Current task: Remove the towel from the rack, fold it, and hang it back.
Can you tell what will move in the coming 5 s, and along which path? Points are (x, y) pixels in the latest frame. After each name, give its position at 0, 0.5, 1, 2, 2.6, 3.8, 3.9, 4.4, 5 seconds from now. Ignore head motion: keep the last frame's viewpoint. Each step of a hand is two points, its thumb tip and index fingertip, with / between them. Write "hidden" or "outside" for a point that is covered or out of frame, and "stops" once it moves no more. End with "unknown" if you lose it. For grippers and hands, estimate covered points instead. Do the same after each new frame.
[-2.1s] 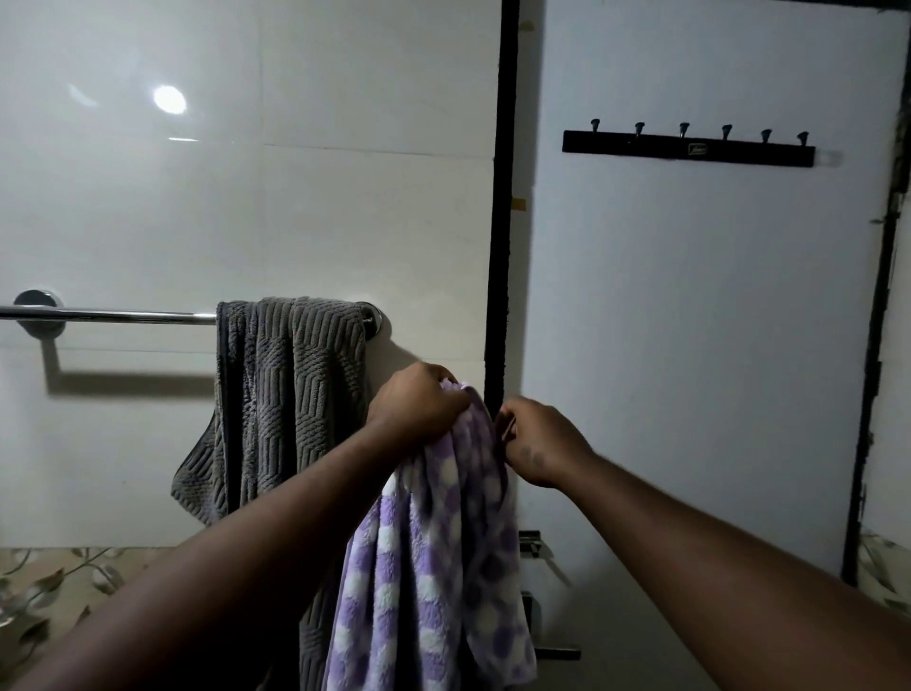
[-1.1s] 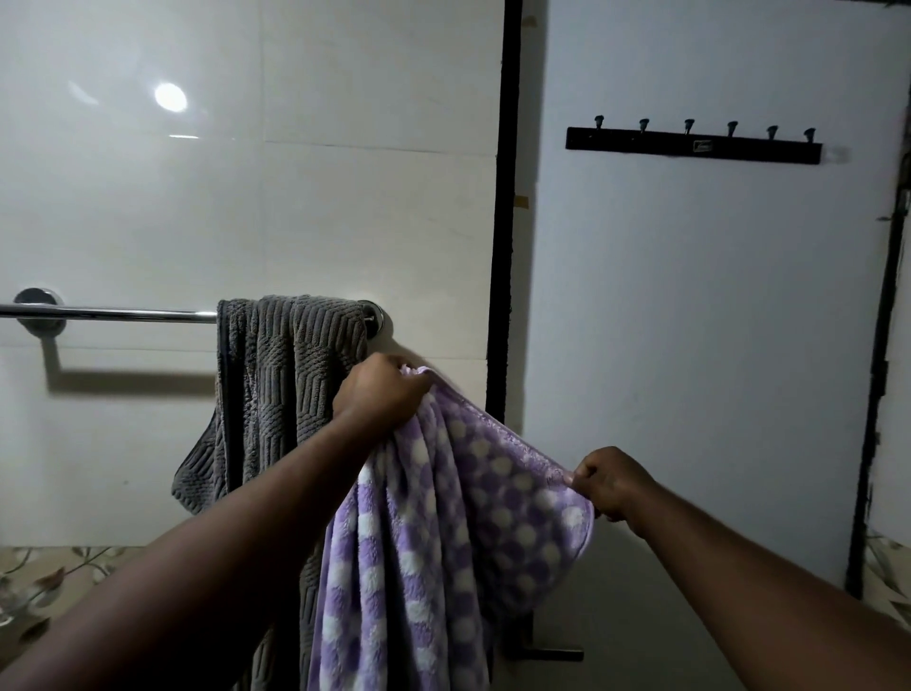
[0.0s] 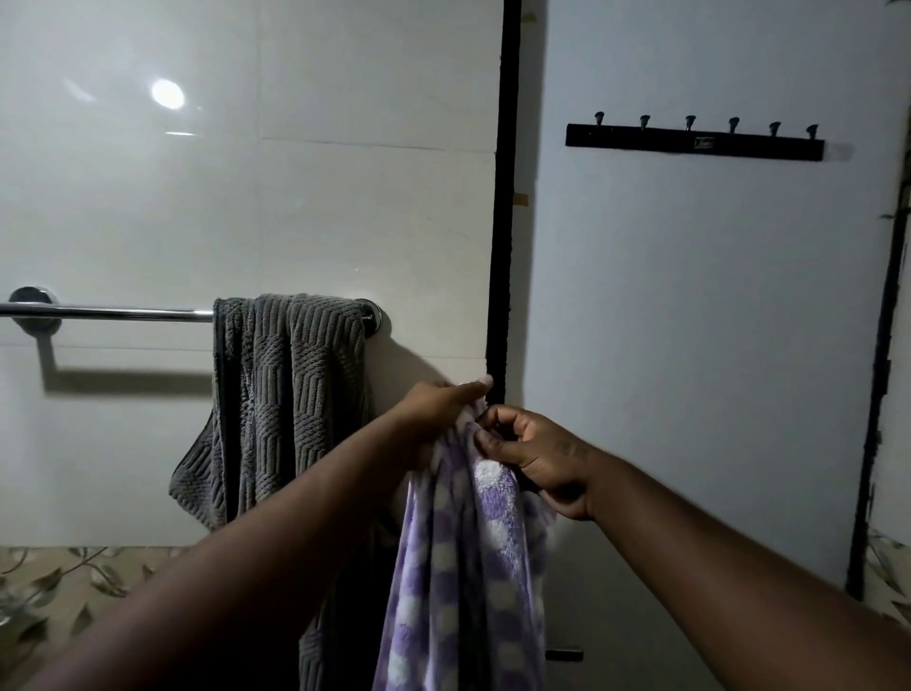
purple polka dot towel: (467, 563) (505, 553) (491, 552) (501, 592) (511, 600) (561, 569) (564, 569) (547, 567) (537, 566)
left hand: (490, 381)/(476, 410) (487, 405)/(500, 416) (467, 382)/(461, 412) (508, 427)/(501, 425) (512, 450)/(523, 443) (544, 476)/(533, 480) (544, 491)/(528, 481) (508, 447)/(518, 456) (492, 446)/(482, 463)
right hand: (472, 435)/(472, 434) (515, 412)/(517, 425) (537, 426)/(544, 434) (509, 410)/(513, 419) (513, 432)/(507, 438) (549, 378)/(541, 383) (551, 370)/(545, 374) (495, 407)/(517, 401) (565, 410)/(578, 411)

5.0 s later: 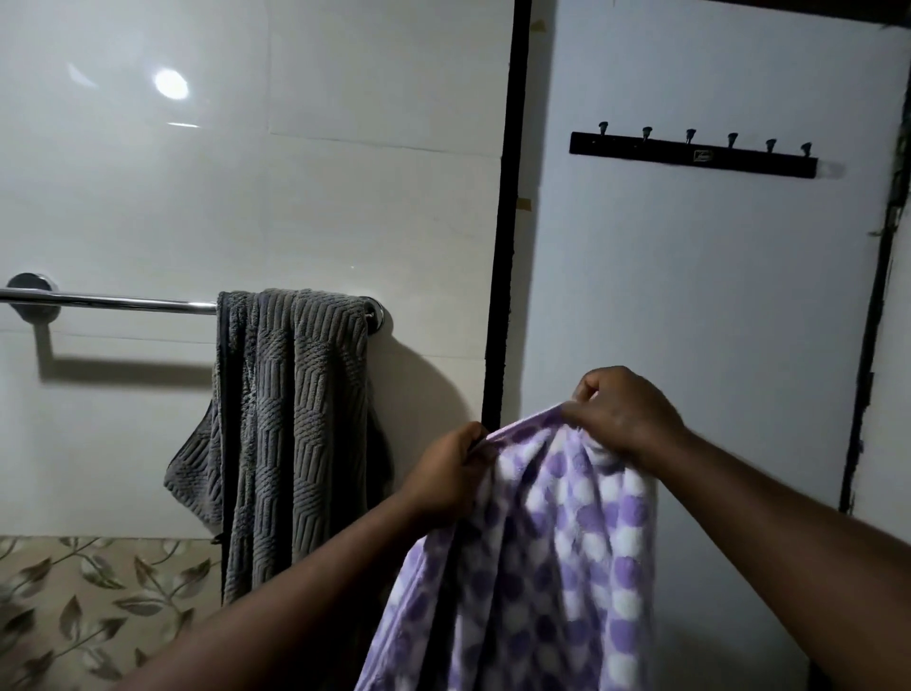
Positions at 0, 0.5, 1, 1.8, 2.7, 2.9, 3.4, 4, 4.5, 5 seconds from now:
purple polka dot towel: (534, 563) (542, 567) (522, 578) (531, 565) (530, 548) (509, 562) (488, 578) (490, 579) (480, 585) (475, 569)
left hand: (491, 445)/(481, 461) (515, 447)/(493, 456) (529, 416)/(512, 423) (486, 463)/(474, 441) (434, 412)/(398, 435) (464, 399)/(429, 418) (498, 431)/(502, 448) (493, 426)/(486, 446) (493, 433)/(489, 431) (514, 417)/(488, 419)
right hand: (564, 411)/(577, 413) (538, 407)/(553, 423) (518, 440)/(535, 443) (524, 405)/(550, 423) (584, 401)/(605, 423) (563, 402)/(586, 416) (515, 433)/(511, 421) (497, 432)/(502, 427) (506, 443)/(514, 425) (510, 411)/(502, 412)

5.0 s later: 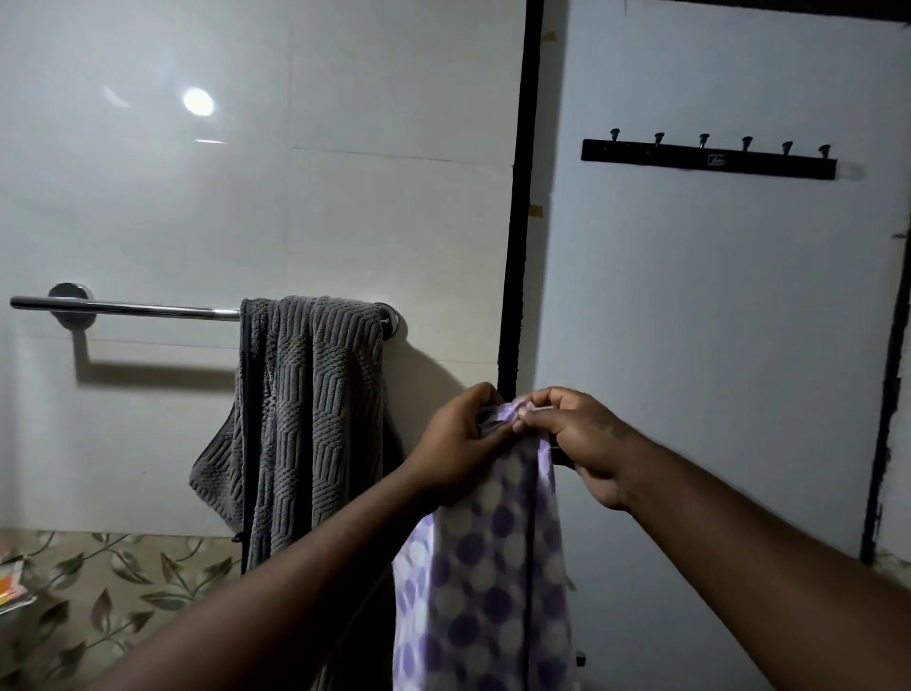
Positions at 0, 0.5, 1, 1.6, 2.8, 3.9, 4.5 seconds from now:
purple polka dot towel: (487, 570) (499, 544) (534, 533) (463, 534) (514, 546) (447, 586) (222, 487)
left hand: (525, 421)/(500, 422) (476, 503)/(469, 438) (437, 566)/(423, 544) (403, 354)/(375, 364) (511, 379)/(514, 404) (537, 363)/(485, 348) (181, 198)/(165, 207)
right hand: (521, 415)/(513, 416) (566, 365)/(551, 385) (589, 350)/(570, 361) (611, 380)/(590, 399) (506, 399)/(512, 380) (519, 364)/(502, 371) (275, 285)/(266, 307)

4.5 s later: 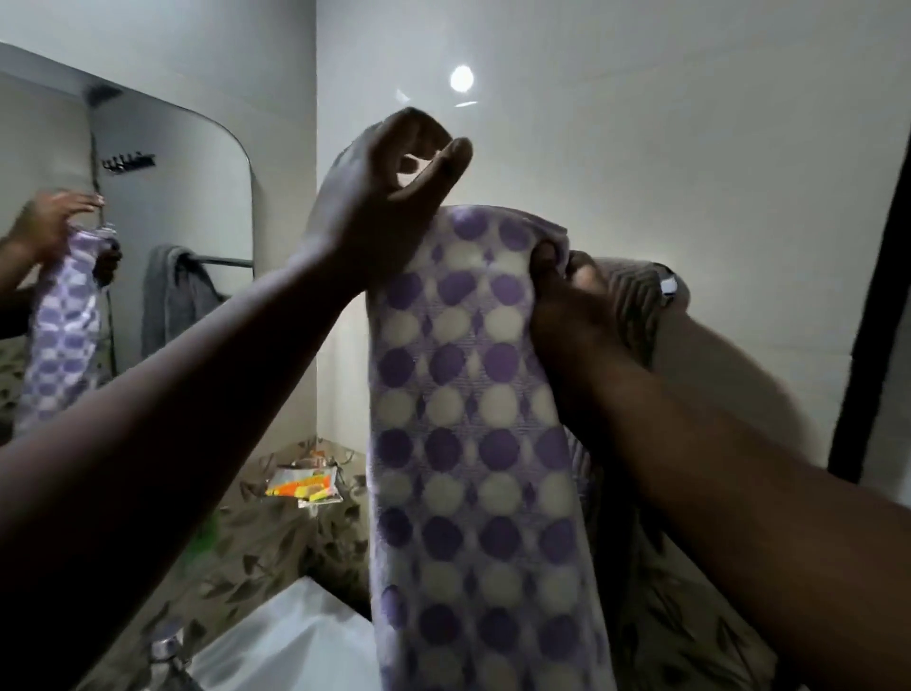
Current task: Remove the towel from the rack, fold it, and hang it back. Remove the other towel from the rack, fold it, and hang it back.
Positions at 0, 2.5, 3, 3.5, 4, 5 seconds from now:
purple polka dot towel: (477, 456) (389, 392) (375, 390) (394, 399) (407, 418) (407, 418)
gray textured towel: (626, 328) (626, 328) (626, 328) (626, 328) (626, 328) (582, 475)
left hand: (461, 137)/(444, 155) (388, 269)/(408, 274) (388, 316)/(374, 287) (390, 334)/(376, 303) (477, 457)/(457, 408) (536, 367)/(526, 372)
right hand: (543, 237)/(529, 265) (383, 262)/(404, 303) (396, 250)/(431, 256) (423, 353)/(381, 286) (496, 401)/(466, 350) (614, 470)/(657, 456)

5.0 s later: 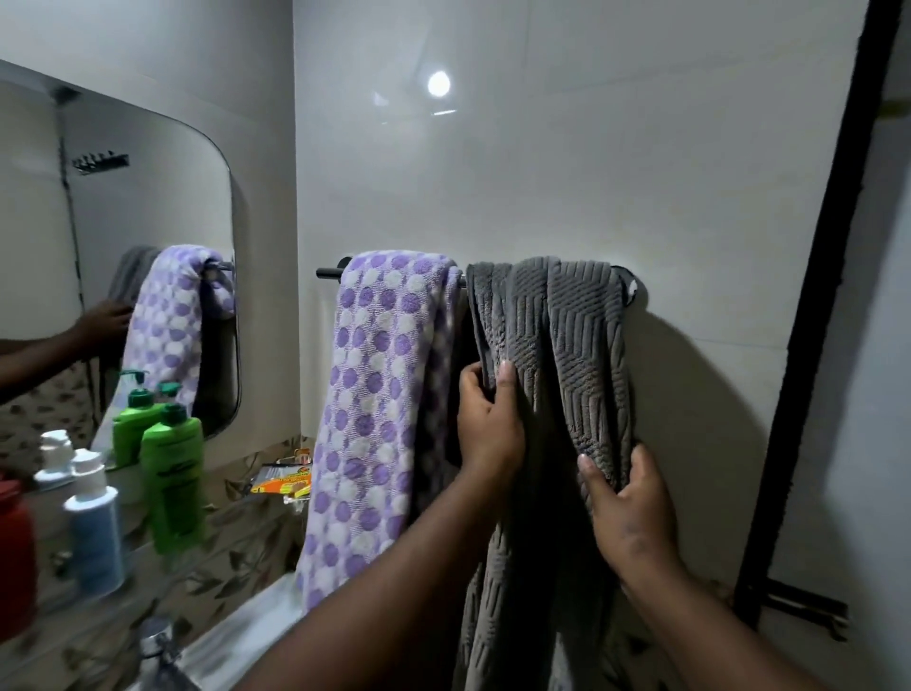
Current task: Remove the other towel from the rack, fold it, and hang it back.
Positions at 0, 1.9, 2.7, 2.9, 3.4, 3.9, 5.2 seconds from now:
gray textured towel: (548, 463) outside (797, 633) (775, 608) (683, 612) (700, 597) (612, 573)
left hand: (508, 365)/(500, 369) (618, 540)/(637, 549) (523, 441)/(543, 453) (566, 417)/(547, 447) (534, 357)/(544, 372) (661, 476)/(630, 468) (700, 425)/(667, 374)
right hand: (581, 459)/(621, 445) outside outside outside (876, 543)/(859, 555) (825, 399)/(815, 407) (728, 477)/(719, 489)

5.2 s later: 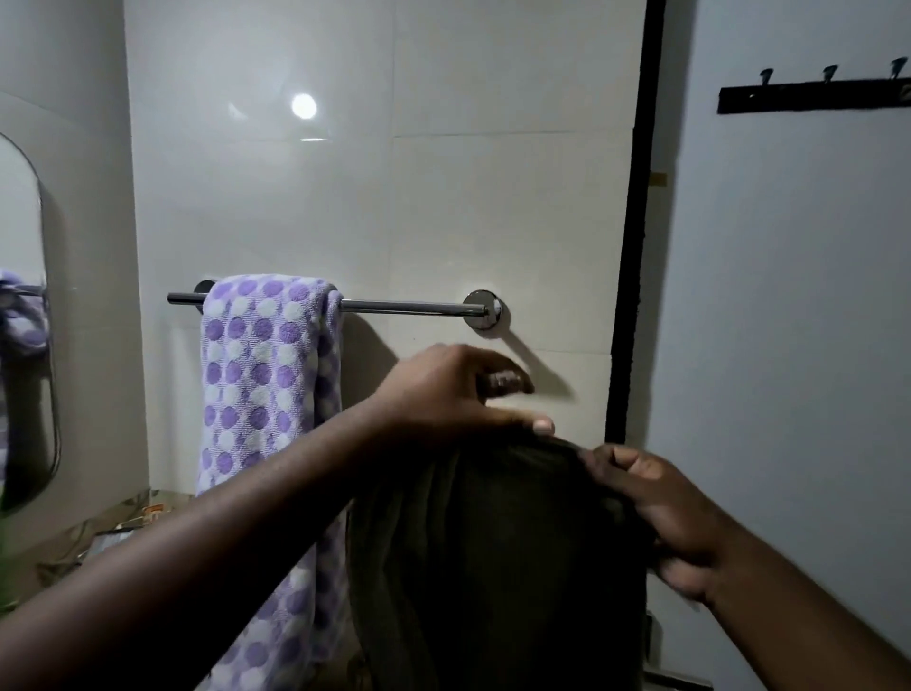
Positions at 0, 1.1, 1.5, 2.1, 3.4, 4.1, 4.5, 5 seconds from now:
gray textured towel: (498, 563) (491, 576) (495, 549) (497, 545) (510, 561) (461, 548) (464, 548) (510, 577)
left hand: (553, 422)/(528, 383) (532, 439)/(526, 411) (471, 367)/(460, 381) (467, 373)/(454, 358) (536, 422)/(522, 420) (484, 400)/(476, 411) (486, 410)/(477, 420) (491, 458)/(453, 433)
right hand: (576, 460)/(571, 472) (548, 438)/(553, 447) (554, 450)/(559, 467) (553, 453)/(561, 461) (528, 404)/(536, 415) (562, 452)/(564, 453) (552, 442)/(548, 444) (606, 399)/(597, 398)

